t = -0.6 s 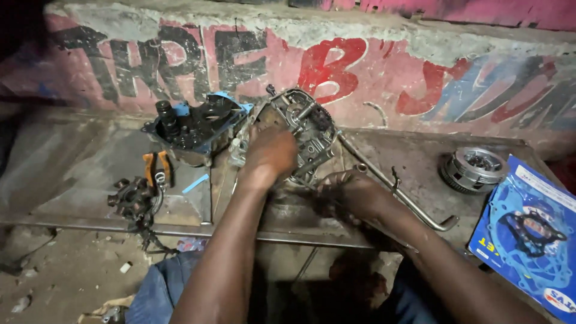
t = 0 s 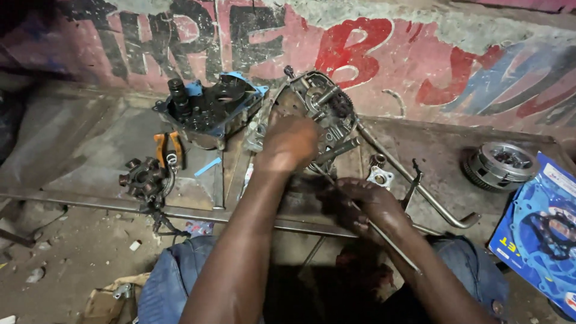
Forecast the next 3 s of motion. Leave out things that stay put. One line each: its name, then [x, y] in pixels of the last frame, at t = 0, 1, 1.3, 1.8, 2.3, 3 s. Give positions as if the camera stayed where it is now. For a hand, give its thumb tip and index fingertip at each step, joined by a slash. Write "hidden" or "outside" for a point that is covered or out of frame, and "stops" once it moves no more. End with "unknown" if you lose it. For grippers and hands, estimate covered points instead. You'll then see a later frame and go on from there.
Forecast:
long thin metal rod: [367, 221] [391, 218] [393, 217] [390, 212] [387, 228] hidden
left hand: [307, 144]/[307, 151] [310, 137]/[311, 144] [312, 141]/[311, 143] [314, 138]/[311, 142] [309, 140]/[309, 144] [329, 159]/[308, 152]
right hand: [341, 188]/[334, 189] [360, 191]/[351, 184] [357, 186]/[348, 180] [350, 182]/[344, 178] [354, 195]/[345, 185] [334, 187]/[326, 191]

